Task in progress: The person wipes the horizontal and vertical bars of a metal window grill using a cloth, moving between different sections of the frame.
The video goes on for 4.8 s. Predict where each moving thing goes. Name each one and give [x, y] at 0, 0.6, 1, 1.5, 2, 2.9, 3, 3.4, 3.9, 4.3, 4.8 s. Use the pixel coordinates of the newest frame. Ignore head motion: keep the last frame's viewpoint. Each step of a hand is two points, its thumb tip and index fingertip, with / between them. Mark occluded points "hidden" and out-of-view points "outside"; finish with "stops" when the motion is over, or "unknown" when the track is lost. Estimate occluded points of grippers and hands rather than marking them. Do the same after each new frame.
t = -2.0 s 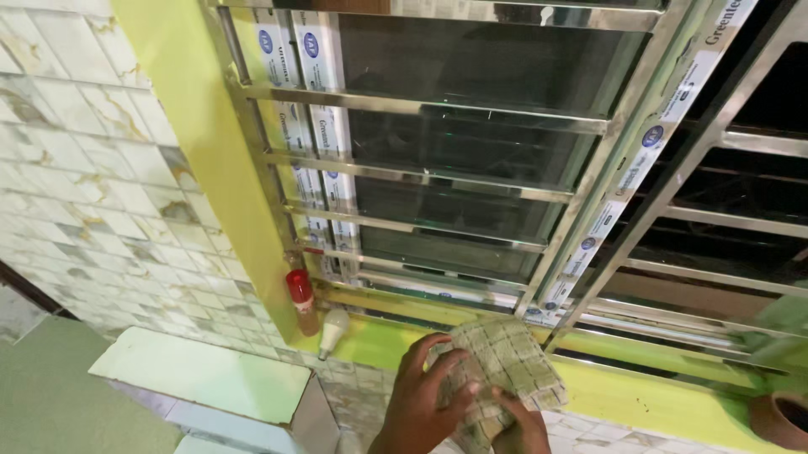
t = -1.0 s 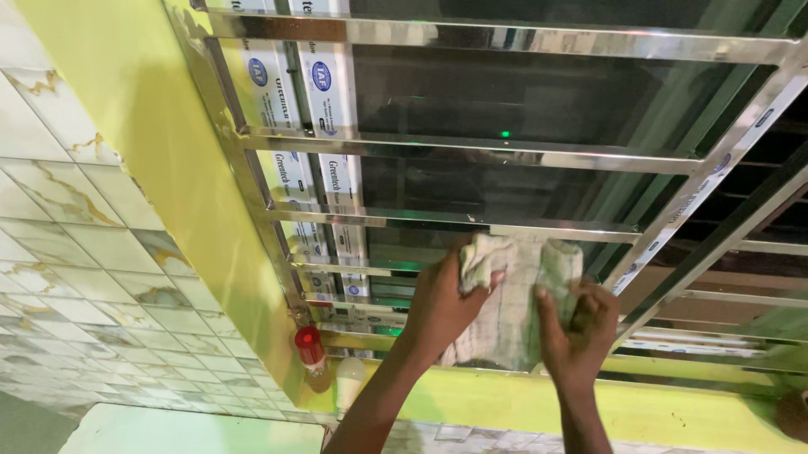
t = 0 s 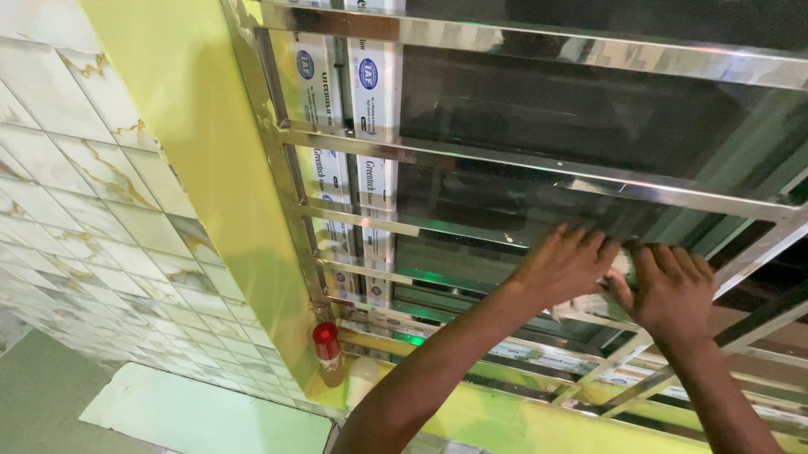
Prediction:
checkered cloth: [603, 285] [458, 271] [652, 295] [485, 230] [476, 229] [479, 237] [520, 230] [724, 236] [742, 263] [717, 251] [670, 311]
left hand: [613, 292]/[611, 238] [462, 274]/[447, 223] [689, 320]/[627, 256] [465, 240]/[458, 210] [473, 240]/[458, 203] [483, 246]/[473, 218] [531, 245]/[519, 216] [747, 284]/[784, 264] [759, 322]/[792, 296] [692, 294]/[709, 252] [658, 360]/[672, 311]
right hand: [611, 271]/[634, 251] [446, 253]/[467, 226] [649, 282]/[655, 250] [461, 252]/[471, 215] [476, 236]/[475, 209] [489, 257]/[484, 224] [536, 258]/[530, 223] [751, 261]/[771, 252] [742, 300]/[754, 273] [694, 268]/[767, 238] [658, 350]/[673, 313]

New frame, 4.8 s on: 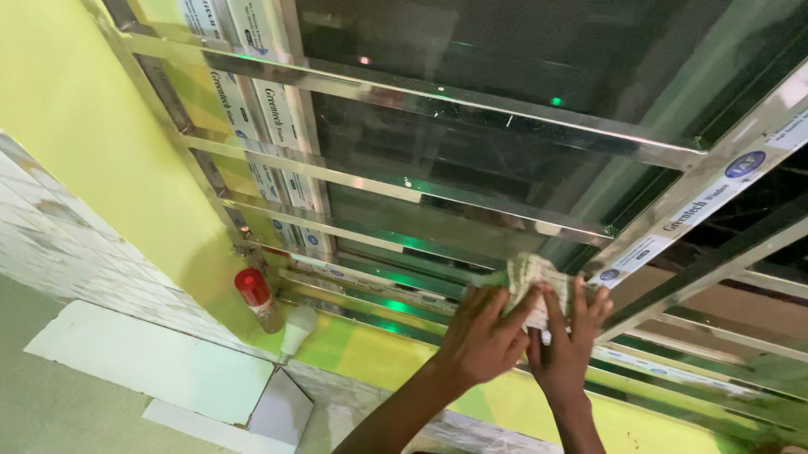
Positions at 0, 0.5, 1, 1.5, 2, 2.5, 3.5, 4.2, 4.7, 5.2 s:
checkered cloth: [543, 288] [459, 270] [345, 238] [332, 244] [247, 223] [418, 276] [467, 295] [391, 250] [407, 291] [365, 295]
left hand: [521, 334]/[536, 287] [411, 270]/[416, 234] [305, 242]/[307, 201] [320, 234]/[315, 221] [241, 213]/[238, 201] [414, 257]/[407, 241] [476, 278]/[465, 258] [381, 283]/[377, 260] [397, 280]/[389, 261] [376, 276]/[362, 250]
right hand: [534, 326]/[548, 291] [421, 269]/[442, 237] [322, 252]/[325, 228] [332, 261]/[344, 224] [257, 231]/[253, 202] [430, 271]/[422, 243] [475, 291]/[473, 259] [397, 294]/[386, 260] [412, 306]/[410, 271] [399, 306]/[395, 267]

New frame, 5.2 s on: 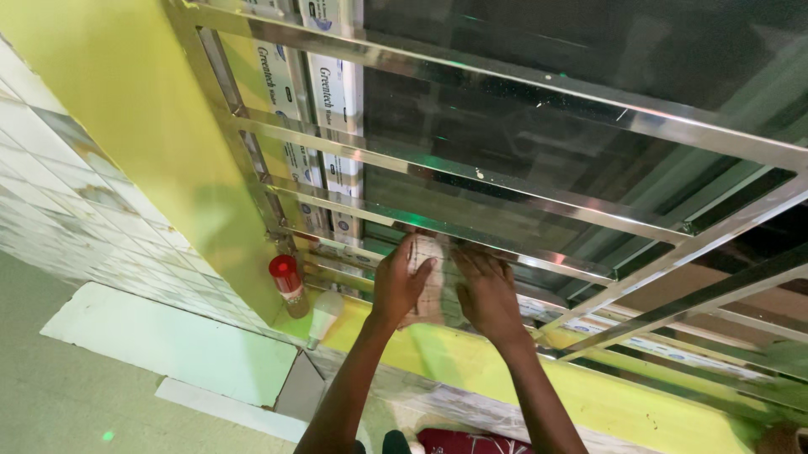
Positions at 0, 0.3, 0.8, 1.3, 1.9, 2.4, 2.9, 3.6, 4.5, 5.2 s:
checkered cloth: [425, 277] [421, 258] [527, 294] [498, 274] [313, 234] [457, 289] [518, 299] [437, 265] [497, 314] [502, 301]
left hand: [437, 259]/[421, 233] [417, 261]/[409, 236] [520, 307]/[519, 262] [483, 292]/[487, 257] [302, 242]/[297, 214] [448, 291]/[445, 258] [508, 296]/[514, 269] [429, 279]/[428, 247] [487, 333]/[492, 307] [490, 303]/[496, 286]
right hand: [459, 289]/[456, 250] [417, 288]/[423, 248] [516, 306]/[528, 272] [491, 289]/[493, 261] [308, 243]/[304, 217] [460, 294]/[456, 267] [515, 293]/[526, 273] [434, 281]/[434, 253] [502, 336]/[497, 312] [498, 313]/[509, 283]

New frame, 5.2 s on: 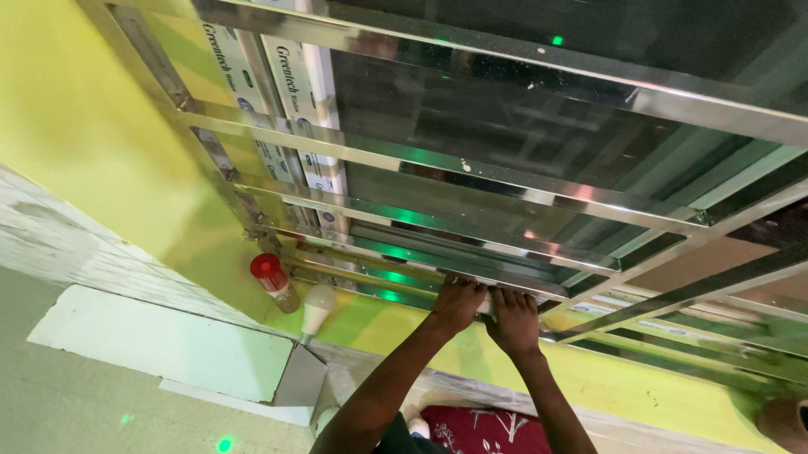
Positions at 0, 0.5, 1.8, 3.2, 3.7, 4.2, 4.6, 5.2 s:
checkered cloth: [487, 301] [387, 285] [432, 294] [492, 305] [611, 336] [633, 263] [628, 264] [581, 302]
left hand: [476, 303]/[481, 284] [379, 288]/[382, 268] [426, 297]/[422, 278] [490, 302]/[485, 288] [599, 357]/[582, 301] [544, 361]/[528, 314] [487, 393]/[483, 373] [478, 393]/[474, 378]
right hand: [484, 315]/[494, 283] [390, 300]/[393, 272] [434, 315]/[433, 287] [496, 315]/[497, 288] [620, 354]/[657, 332] [627, 263]/[698, 240] [636, 265]/[680, 250] [578, 307]/[611, 290]

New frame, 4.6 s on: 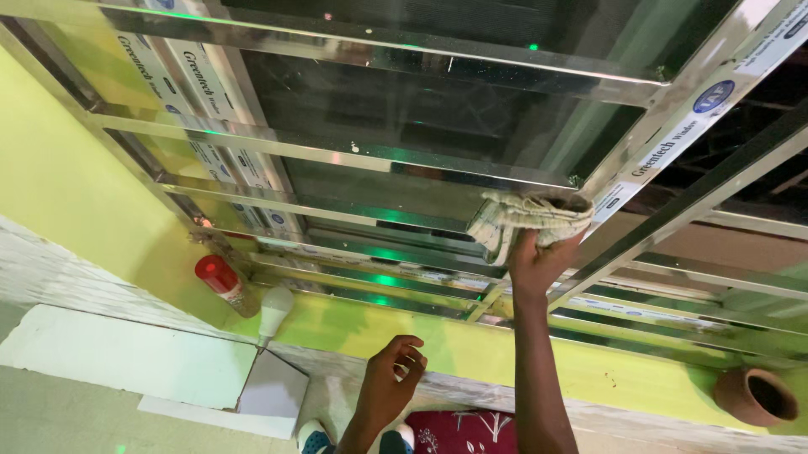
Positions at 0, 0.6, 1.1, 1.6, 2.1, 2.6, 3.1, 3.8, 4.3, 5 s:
checkered cloth: [528, 219] [514, 268] [525, 228] [502, 267] [509, 273] [511, 268] [495, 293] [483, 325] [426, 297] [357, 294]
left hand: [423, 359]/[420, 341] [415, 361]/[413, 348] [405, 245]/[390, 215] [407, 222]/[392, 197] [412, 217]/[395, 194] [405, 218]/[389, 194] [404, 220]/[390, 193] [404, 224]/[392, 197] [400, 232]/[388, 197] [397, 245]/[386, 203]
right hand: [536, 221]/[567, 201] [512, 274]/[538, 253] [536, 224]/[557, 207] [526, 262]/[531, 248] [497, 273]/[508, 259] [498, 276]/[501, 263] [485, 306]/[486, 292] [491, 321]/[499, 313] [420, 309]/[430, 284] [352, 298]/[366, 286]

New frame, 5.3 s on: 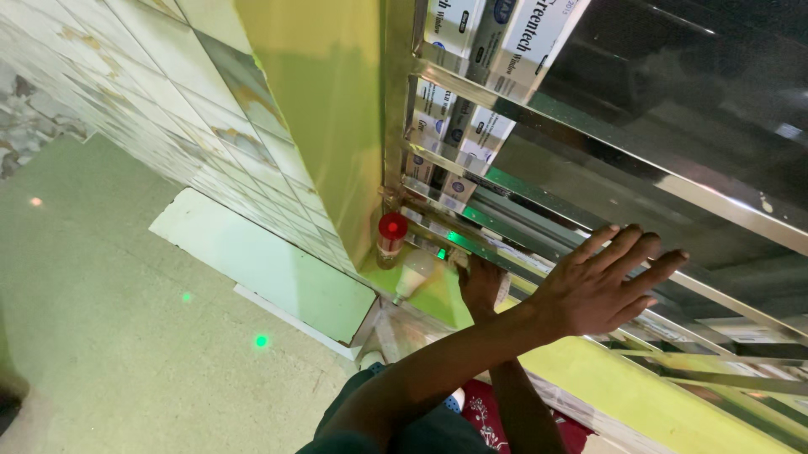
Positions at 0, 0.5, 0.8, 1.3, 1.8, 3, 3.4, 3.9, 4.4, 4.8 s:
checkered cloth: [490, 277] [437, 240] [487, 282] [513, 296] [507, 293] [514, 347] [500, 348] [499, 347] [467, 289] [412, 285]
white light bulb: [414, 274] [414, 274] [414, 274] [431, 327] [412, 276] [416, 277] [414, 280] [401, 292] [401, 292] hidden
left hand: [657, 302]/[679, 255] [661, 304]/[684, 257] [660, 311]/[682, 265] [451, 337]/[476, 322] [423, 279]/[430, 259] [413, 292]/[422, 268] [414, 292]/[420, 268] [434, 304]/[423, 275] [476, 324]/[466, 273] [392, 266]/[357, 255]
right hand: [458, 267]/[470, 254] [441, 243]/[445, 226] [471, 284]/[471, 266] [504, 299]/[502, 276] [500, 297]/[499, 275] [572, 346]/[532, 324] [554, 344]/[522, 326] [554, 342]/[528, 320] [501, 307]/[502, 262] [423, 283]/[448, 224]

